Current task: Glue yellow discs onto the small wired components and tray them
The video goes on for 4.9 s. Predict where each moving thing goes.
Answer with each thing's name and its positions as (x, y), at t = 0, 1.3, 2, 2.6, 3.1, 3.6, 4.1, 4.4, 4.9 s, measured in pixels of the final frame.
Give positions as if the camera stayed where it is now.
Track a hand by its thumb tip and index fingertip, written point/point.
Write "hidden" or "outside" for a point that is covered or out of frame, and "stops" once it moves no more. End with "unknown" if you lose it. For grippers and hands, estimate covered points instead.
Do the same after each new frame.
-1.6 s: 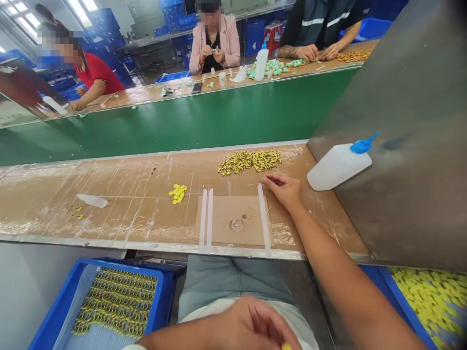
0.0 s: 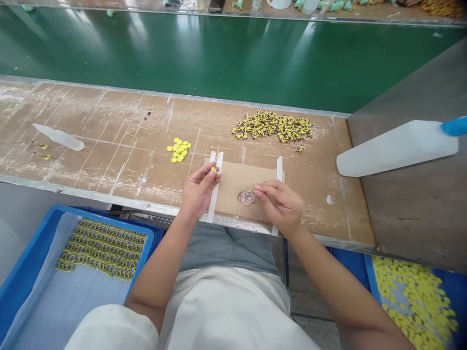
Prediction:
yellow disc: (214, 169) (214, 171) (214, 171) (215, 171) (261, 147) (257, 155) (256, 157) stops
small yellow-black wired component: (250, 193) (254, 190) (248, 195) (252, 166) (279, 146) (268, 153) (264, 155) stops
left hand: (216, 173)/(214, 164) (214, 173)/(215, 164) (213, 172)/(215, 164) (215, 175)/(215, 165) (260, 147)/(262, 142) (257, 156)/(262, 150) (257, 158)/(260, 153) stops
right hand: (258, 194)/(255, 190) (260, 195)/(257, 187) (256, 197)/(250, 189) (258, 167)/(259, 158) (285, 144)/(285, 141) (272, 154)/(274, 148) (270, 155)/(271, 151) stops

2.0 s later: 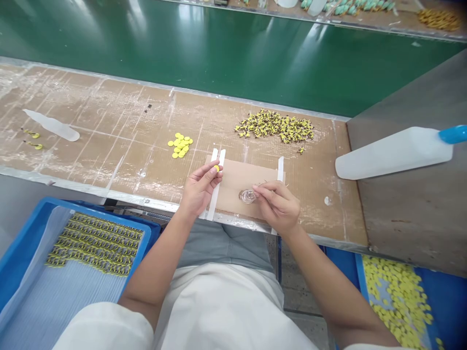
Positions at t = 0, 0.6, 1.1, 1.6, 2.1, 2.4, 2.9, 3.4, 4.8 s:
yellow disc: (217, 168) (218, 168) (265, 145) (262, 153) (261, 155) (261, 156) stops
small yellow-black wired component: (250, 193) (257, 164) (284, 146) (273, 151) (269, 154) (269, 154) (268, 153) (267, 154) (264, 156)
left hand: (216, 169)/(218, 161) (218, 172)/(218, 162) (265, 146)/(266, 140) (262, 155)/(267, 148) (261, 157)/(264, 151) (261, 158)/(264, 152) (261, 158)/(264, 153) stops
right hand: (258, 196)/(253, 188) (263, 165)/(264, 156) (291, 143)/(290, 141) (277, 153)/(280, 147) (276, 154)/(276, 150) (275, 155)/(276, 150) (273, 155)/(275, 150) (272, 157)/(275, 151) (268, 162)/(272, 154)

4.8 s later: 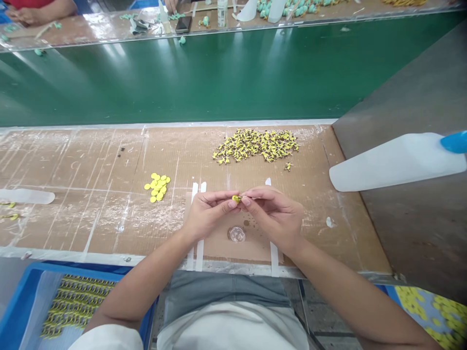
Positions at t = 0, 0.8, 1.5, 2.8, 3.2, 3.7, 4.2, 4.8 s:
yellow disc: (235, 198) (235, 201) (236, 213) (241, 224) (242, 209) (242, 213) (242, 216) (244, 205)
small yellow-black wired component: (239, 198) (239, 200) (238, 210) (239, 220) (243, 203) (242, 208) (243, 212) hidden
left hand: (237, 204)/(239, 193) (237, 207)/(238, 195) (241, 218)/(235, 207) (242, 230)/(240, 221) (241, 212)/(243, 205) (239, 215)/(242, 212) (238, 217)/(242, 216) (245, 225)/(244, 199)
right hand: (246, 203)/(246, 197) (244, 204)/(244, 197) (243, 213)/(241, 203) (246, 223)/(244, 212) (248, 206)/(247, 195) (246, 211)/(244, 200) (245, 213)/(241, 204) (251, 205)/(249, 195)

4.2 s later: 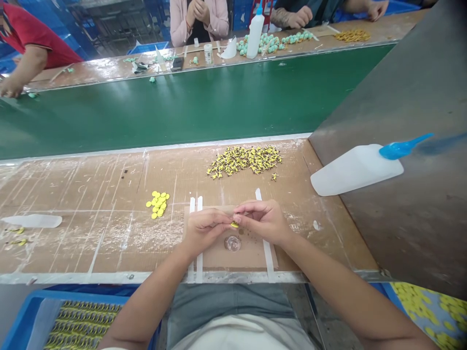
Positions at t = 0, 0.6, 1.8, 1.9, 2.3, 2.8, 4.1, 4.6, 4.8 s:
yellow disc: (234, 225) (236, 215) (129, 208) stops
small yellow-black wired component: (236, 222) hidden hidden hidden (123, 206) stops
left hand: (231, 226)/(235, 224) (237, 233)/(234, 209) (130, 208)/(129, 207) (131, 208)/(129, 206) (123, 213)/(121, 202) (153, 197)/(159, 185) (158, 209)/(149, 195) unknown
right hand: (236, 221)/(233, 214) (240, 214)/(238, 205) (237, 201)/(236, 198) (237, 200)/(236, 197) (255, 190)/(255, 188) (280, 174)/(280, 173) (273, 181)/(272, 178) (260, 191)/(259, 186) (258, 195)/(255, 190)

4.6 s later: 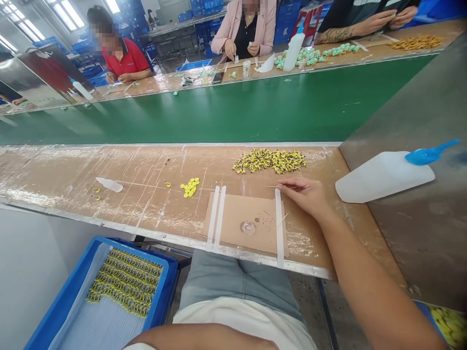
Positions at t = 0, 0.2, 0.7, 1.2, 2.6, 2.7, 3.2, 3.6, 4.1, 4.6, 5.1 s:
yellow disc: hidden hidden (243, 262) (220, 217) stops
small yellow-black wired component: hidden hidden hidden (249, 215) (243, 223) (242, 225) (241, 225) (241, 226) (246, 222) (242, 226) (247, 222)
right hand: (279, 186)/(279, 182) (277, 189)/(275, 185) (279, 189)/(279, 185) (257, 216)/(255, 212) (256, 225)/(248, 217) (255, 226)/(246, 219) (255, 227)/(246, 222) (253, 227)/(246, 222) (258, 225)/(249, 217) (255, 227)/(246, 220) (257, 223)/(252, 216)

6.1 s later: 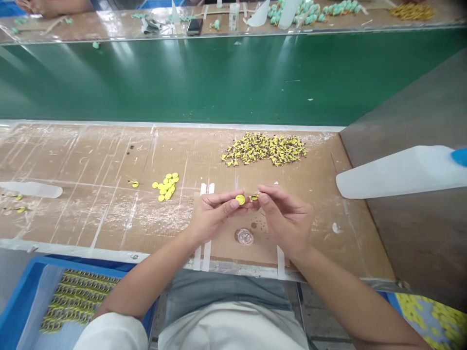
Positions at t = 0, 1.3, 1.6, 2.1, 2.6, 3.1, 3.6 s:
right hand: (260, 199)/(261, 188) (255, 205)/(256, 194) (255, 204)/(254, 194) (254, 205)/(254, 193) (253, 204)/(254, 193) (252, 206)/(252, 196) (251, 206)/(250, 198)

